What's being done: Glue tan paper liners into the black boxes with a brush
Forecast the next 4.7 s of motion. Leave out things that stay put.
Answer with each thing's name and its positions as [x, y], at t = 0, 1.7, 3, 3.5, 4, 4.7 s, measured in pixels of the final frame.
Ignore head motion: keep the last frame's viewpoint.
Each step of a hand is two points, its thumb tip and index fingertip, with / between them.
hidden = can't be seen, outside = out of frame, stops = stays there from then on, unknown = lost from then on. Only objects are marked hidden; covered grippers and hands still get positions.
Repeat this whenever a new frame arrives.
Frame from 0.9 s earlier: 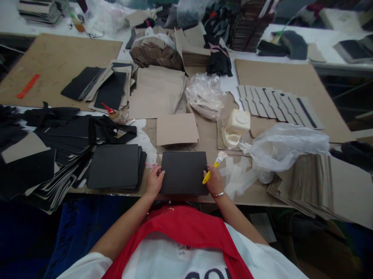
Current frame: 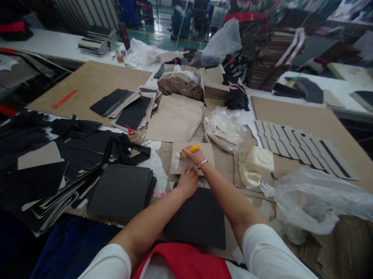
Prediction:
yellow-handled glue brush: [189, 150] [255, 213] [232, 217] stops
tan paper liner: [193, 157] [210, 191] [196, 211] stops
left hand: [200, 182]/[198, 171] [182, 195]/[182, 192] [173, 209]/[171, 212] stops
right hand: [184, 150]/[184, 154] [242, 208]/[245, 205] [223, 215]/[225, 213] stops

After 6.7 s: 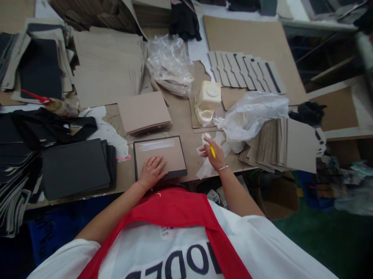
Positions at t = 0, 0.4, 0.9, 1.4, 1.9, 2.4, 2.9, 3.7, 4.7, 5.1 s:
yellow-handled glue brush: [211, 149] [194, 160] [158, 162] [163, 166] [192, 156] [193, 162] [190, 162] [208, 151] [205, 150] [201, 146]
white fabric strip: hidden hidden hidden hidden hidden hidden hidden hidden [206, 140] [185, 152]
left hand: [165, 172]/[167, 162] [155, 177]/[155, 172] [141, 179]/[136, 175] [134, 176]/[137, 170] [138, 166]/[138, 170] [138, 165]/[137, 170] [138, 164]/[138, 169] [162, 166]/[161, 169] [171, 161]/[172, 156] [188, 159]/[187, 161]
right hand: [204, 145]/[203, 140] [187, 162]/[187, 158] [163, 173]/[163, 171] [166, 177]/[165, 175] [187, 157]/[188, 155] [187, 162]/[188, 160] [184, 164]/[186, 161] [204, 151]/[207, 148] [203, 151]/[202, 148] [188, 150]/[194, 145]

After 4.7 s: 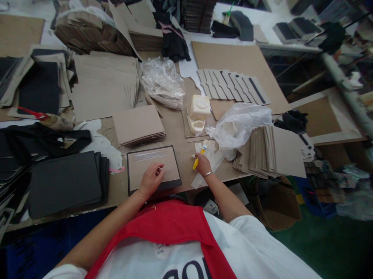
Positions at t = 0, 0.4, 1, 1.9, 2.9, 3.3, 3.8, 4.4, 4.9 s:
yellow-handled glue brush: [198, 159] [192, 154] [179, 147] [175, 149] [150, 166] [133, 172] [127, 172] [166, 163] [177, 161]
white fabric strip: [199, 149] [177, 161] [149, 157] [150, 153] [149, 154] [149, 154] [149, 154] hidden hidden
black rectangular panel: [64, 184] [64, 184] [64, 184] [64, 184] [73, 179] [72, 178] [71, 178] [132, 173] [151, 168]
left hand: [164, 170]/[165, 166] [180, 168]/[180, 170] [135, 164]/[133, 168] [132, 157]/[128, 160] [53, 189]/[30, 191] [51, 190]/[31, 194] [41, 194]/[28, 196] [101, 180]/[101, 176] [127, 174]/[126, 171]
right hand: [197, 160]/[195, 157] [180, 159]/[185, 154] [171, 148]/[175, 145] [171, 151]/[172, 146] [150, 172]/[142, 169] [134, 177]/[123, 175] [127, 179]/[117, 176] [157, 164]/[160, 158] [171, 162]/[173, 156]

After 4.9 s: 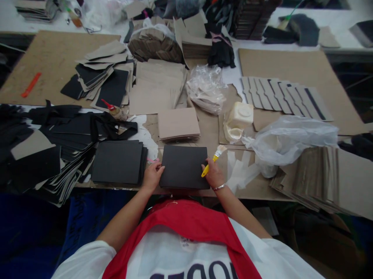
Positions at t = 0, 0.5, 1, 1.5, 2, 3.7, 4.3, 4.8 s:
yellow-handled glue brush: [210, 165] [183, 164] [190, 151] [216, 174] [181, 119] hidden [217, 164] [212, 163]
tan paper liner: [178, 122] [178, 122] [178, 122] [178, 122] [178, 122] [185, 107] [188, 163] [185, 164]
left hand: [163, 166]/[162, 163] [185, 189]/[188, 181] [184, 187]/[188, 181] [185, 188]/[188, 181] [191, 140]/[188, 131] [176, 121]/[173, 118] [165, 166]/[165, 171] [164, 170]/[162, 176]
right hand: [204, 165]/[207, 160] [177, 164]/[176, 165] [186, 149]/[185, 150] [212, 170]/[211, 174] [176, 118]/[176, 120] unknown

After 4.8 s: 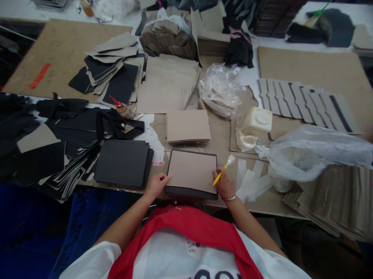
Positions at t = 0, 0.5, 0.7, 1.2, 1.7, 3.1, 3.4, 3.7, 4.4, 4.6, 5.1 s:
yellow-handled glue brush: [221, 173] [219, 172] [222, 172] [219, 170] [224, 166] [250, 183] [241, 179] [244, 178] [223, 175] [211, 174] [214, 156]
white fabric strip: hidden hidden hidden hidden hidden hidden [242, 168] [242, 168] [206, 173] [195, 174] [190, 158]
left hand: [170, 176]/[167, 183] [171, 177]/[167, 184] [171, 177]/[167, 184] [170, 175]/[166, 182] [170, 176]/[164, 180] [192, 184]/[192, 176] [192, 184]/[192, 176] [192, 185]/[192, 177] [206, 167]/[203, 168] [190, 165]/[187, 165] [175, 155]/[174, 157]
right hand: [214, 172]/[215, 170] [213, 172]/[215, 170] [214, 172]/[216, 170] [212, 172]/[215, 169] [212, 170]/[219, 167] [244, 181]/[245, 176] [240, 181]/[238, 175] [240, 177]/[243, 173] [209, 179]/[211, 173] [203, 175]/[204, 172] [206, 157]/[209, 154]

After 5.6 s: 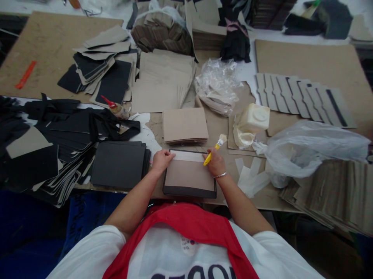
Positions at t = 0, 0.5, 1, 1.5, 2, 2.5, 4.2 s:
yellow-handled glue brush: [213, 153] [213, 152] [204, 165] [188, 171] [207, 170] [163, 170] hidden
black rectangular panel: [118, 164] [118, 164] [118, 164] [118, 164] [118, 164] [123, 163] [190, 176]
left hand: [174, 154]/[171, 157] [175, 155]/[170, 157] [188, 177]/[189, 161] [159, 172]/[156, 167] [91, 172]/[91, 175] [104, 161]/[95, 160] [174, 174]/[168, 169]
right hand: [204, 155]/[207, 151] [206, 155]/[208, 151] [201, 169]/[198, 166] [186, 176]/[182, 172] [206, 176]/[202, 170] [164, 175]/[155, 171] unknown

